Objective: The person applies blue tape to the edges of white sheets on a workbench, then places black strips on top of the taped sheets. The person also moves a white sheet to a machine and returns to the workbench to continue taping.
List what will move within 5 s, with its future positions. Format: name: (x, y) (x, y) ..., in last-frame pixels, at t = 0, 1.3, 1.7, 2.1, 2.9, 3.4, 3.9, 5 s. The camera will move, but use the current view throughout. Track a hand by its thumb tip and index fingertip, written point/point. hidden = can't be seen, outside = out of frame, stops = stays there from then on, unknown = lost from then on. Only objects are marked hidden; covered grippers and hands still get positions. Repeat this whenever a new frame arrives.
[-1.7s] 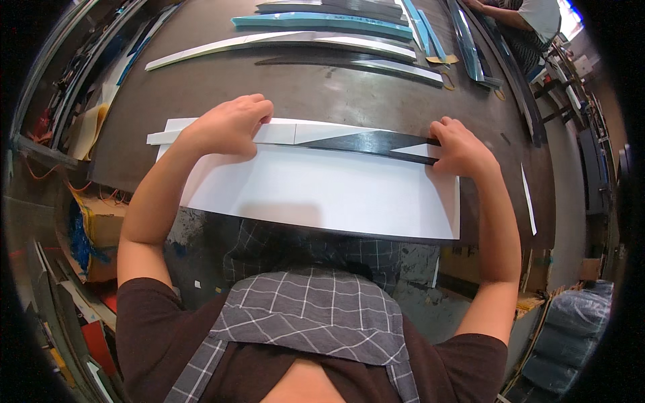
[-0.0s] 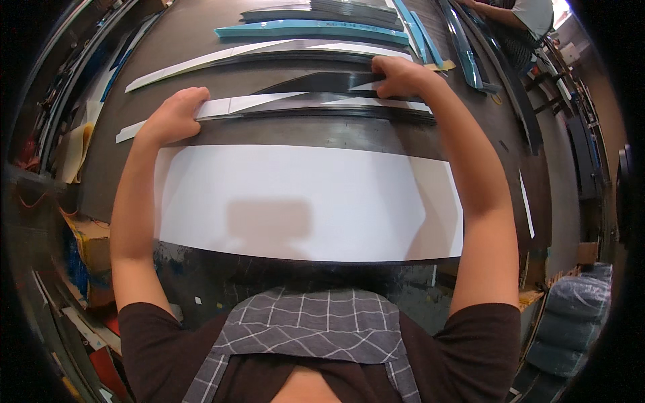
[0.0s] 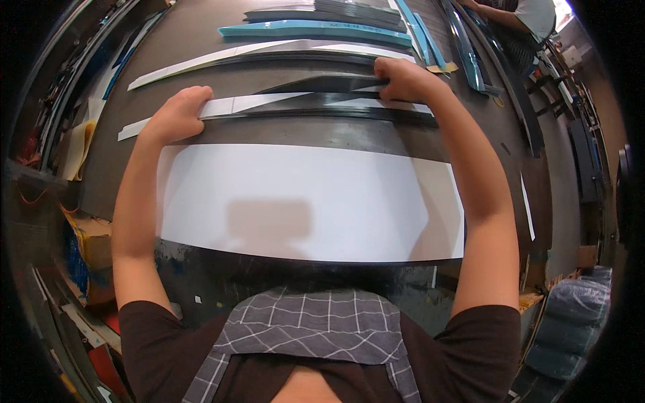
black pointed template strip: (333, 83) (324, 160) stops
long white strip: (240, 104) (234, 72) (245, 71) (267, 72) (282, 69) (290, 69) (255, 70) (201, 85)
left hand: (194, 119)/(206, 103) (206, 86)/(215, 76) (227, 87)/(230, 76) (277, 68)/(260, 45) (279, 78)/(272, 64) (283, 86)/(284, 66) (228, 85)/(243, 67) (132, 218)/(107, 209)
right hand: (386, 92)/(381, 74) (411, 91)/(421, 76) (409, 88)/(419, 82) (399, 84)/(414, 74) (425, 75)/(420, 73) (418, 72)/(416, 69) (414, 93)/(411, 68) (240, 151)/(238, 112)

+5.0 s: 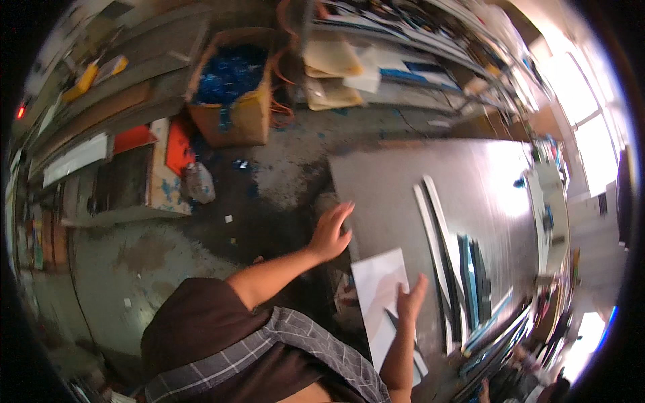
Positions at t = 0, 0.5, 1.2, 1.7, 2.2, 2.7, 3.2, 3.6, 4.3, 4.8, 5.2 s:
white rectangular cover sheet: hidden hidden hidden hidden hidden (29, 133) (29, 133) (68, 105) (71, 107) (60, 102) (52, 121)
stack of white pointed strips with blue tape: hidden hidden hidden hidden hidden hidden hidden hidden hidden (85, 103) (86, 118)
left hand: (347, 231)/(349, 205) (186, 316)/(179, 313) (146, 289)/(145, 289) (110, 265)/(110, 266) (81, 250)/(83, 249) (88, 236)/(88, 232) (59, 181)/(60, 177) (78, 122)/(78, 113) (80, 130)/(80, 119) (76, 113)/(77, 108) (48, 106)/(49, 106)
right hand: (401, 288)/(421, 278) (369, 220)/(375, 216) (184, 173)/(189, 170) (55, 147)/(54, 135) (37, 118)/(33, 101) unknown

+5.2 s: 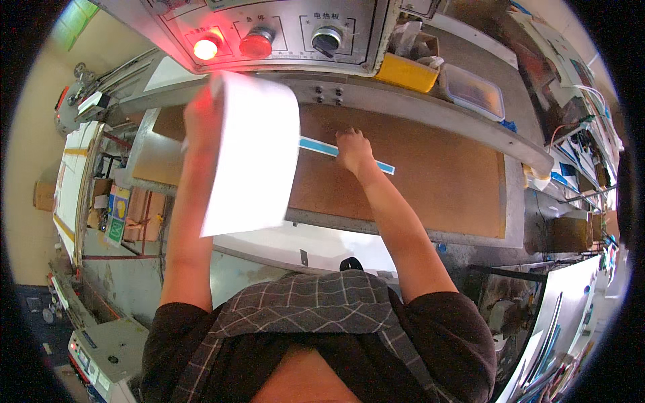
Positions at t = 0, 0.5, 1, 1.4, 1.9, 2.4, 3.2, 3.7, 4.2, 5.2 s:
white rectangular cover sheet: (252, 141) (270, 124) (316, 159) (339, 162) (339, 162) hidden hidden hidden hidden hidden
stack of white pointed strips with blue tape: (310, 144) (320, 156) (411, 284) (424, 350) (437, 401) (476, 383) (465, 392) outside outside (510, 397)
left hand: (223, 91)/(221, 89) (218, 128)/(224, 112) (280, 168)/(291, 154) (378, 282)/(386, 274) (439, 388)/(441, 388) (486, 373)/(484, 367) unknown
right hand: (340, 154)/(341, 141) (355, 185)/(355, 180) (386, 310)/(394, 310) (391, 358)/(399, 361) (415, 402)/outside (465, 384)/(460, 386) (460, 391)/(455, 394) outside outside outside/(500, 401)

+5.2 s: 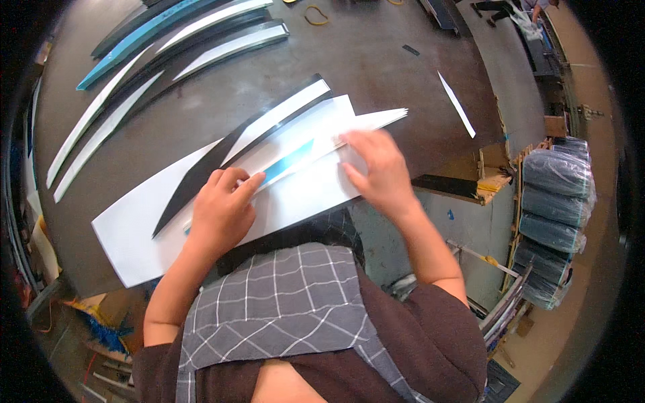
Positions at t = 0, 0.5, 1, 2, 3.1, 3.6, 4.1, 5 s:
stack of white pointed strips with blue tape: (307, 150) (320, 136) (315, 164) (320, 168) (320, 168) (320, 168) (320, 168) (321, 158)
white pointed strip: hidden hidden hidden (301, 164) (334, 176) (324, 186) (320, 193) (324, 214)
small dark blade: (410, 49) (403, 42) (403, 62) (314, 211) (355, 215) (359, 213) (366, 220) (345, 194)
blue tape backing strips: hidden hidden hidden (294, 174) (322, 185) (302, 223) (289, 233) (271, 246)
left hand: (242, 201)/(260, 178) (286, 173)/(289, 125) (304, 214)/(293, 160) (284, 225)/(293, 185) (316, 226)/(327, 193) (295, 250)/(312, 207) unknown
right hand: (346, 163)/(341, 140) (398, 41)/(398, 31) (403, 58)/(403, 54) (309, 181)/(308, 174) (347, 187)/(346, 181) (352, 179)/(354, 174) (355, 182)/(357, 177) (335, 161)/(334, 155)

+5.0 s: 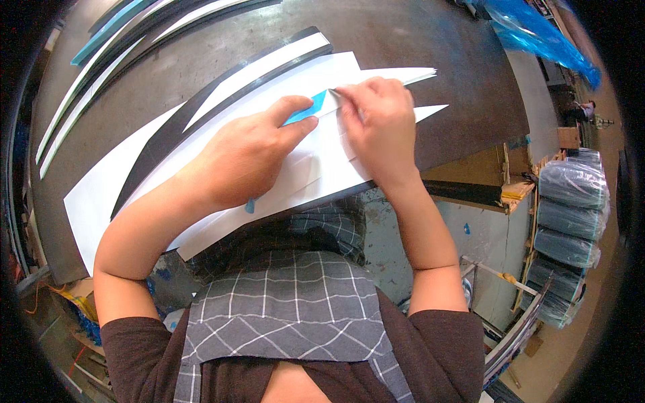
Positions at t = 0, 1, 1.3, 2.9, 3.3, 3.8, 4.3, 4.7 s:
black pointed template strip: (177, 124) (177, 124) (177, 124) (177, 124) (199, 99) (187, 109) stops
stack of white pointed strips with blue tape: (321, 101) (321, 104) (321, 104) (309, 117) (300, 118) (298, 120) (307, 116) (324, 105)
white pointed strip: (317, 156) (317, 164) (305, 181) stops
white pointed strip: hidden (310, 138) (308, 148) (302, 144) (290, 163) stops
white pointed strip: hidden hidden hidden hidden hidden (299, 116) (307, 113) (324, 102)
small dark blade: (335, 93) (358, 136) (355, 136) (257, 82) hidden hidden hidden (334, 109)
blue tape backing strips: (250, 206) (130, 221) (90, 227) (214, 209) (239, 180) (227, 214) (244, 191) (257, 176)
right hand: (339, 110)/(338, 101) (360, 142)/(360, 134) (361, 142)/(361, 132) (267, 81)/(263, 75) (258, 41)/(258, 39) (312, 136)/(306, 129) (326, 136)/(326, 128) (343, 104)/(343, 100)

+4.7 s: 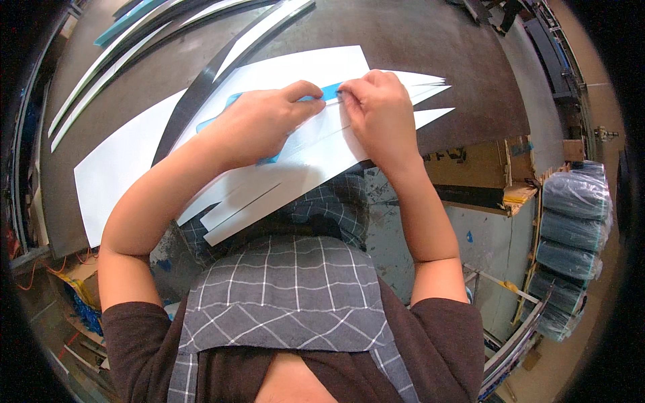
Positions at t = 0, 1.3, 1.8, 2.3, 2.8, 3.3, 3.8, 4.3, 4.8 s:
black pointed template strip: (205, 81) (205, 81) (194, 72) (171, 71) stops
stack of white pointed strips with blue tape: (331, 93) (305, 96) (307, 97) (313, 87) (295, 80) (291, 56) stops
white pointed strip: (331, 92) (305, 94) (307, 95) (312, 85) (295, 78) (291, 54) (291, 54) (286, 79) (271, 53)
small dark blade: (340, 94) (337, 82) (372, 73) (446, 47) (445, 62) (445, 62) (445, 62) (445, 62) hidden
blue tape backing strips: (264, 158) hidden (151, 138) (224, 171) (201, 146) (207, 168) (204, 168) (200, 129) (190, 116)
right hand: (348, 93)/(348, 90) (348, 81)/(349, 76) (380, 73)/(376, 72) (437, 44)/(439, 37) (363, 82)/(359, 75) (370, 118)/(367, 99) (356, 83)/(356, 69) (347, 61)/(348, 57) (335, 39)/(329, 34)

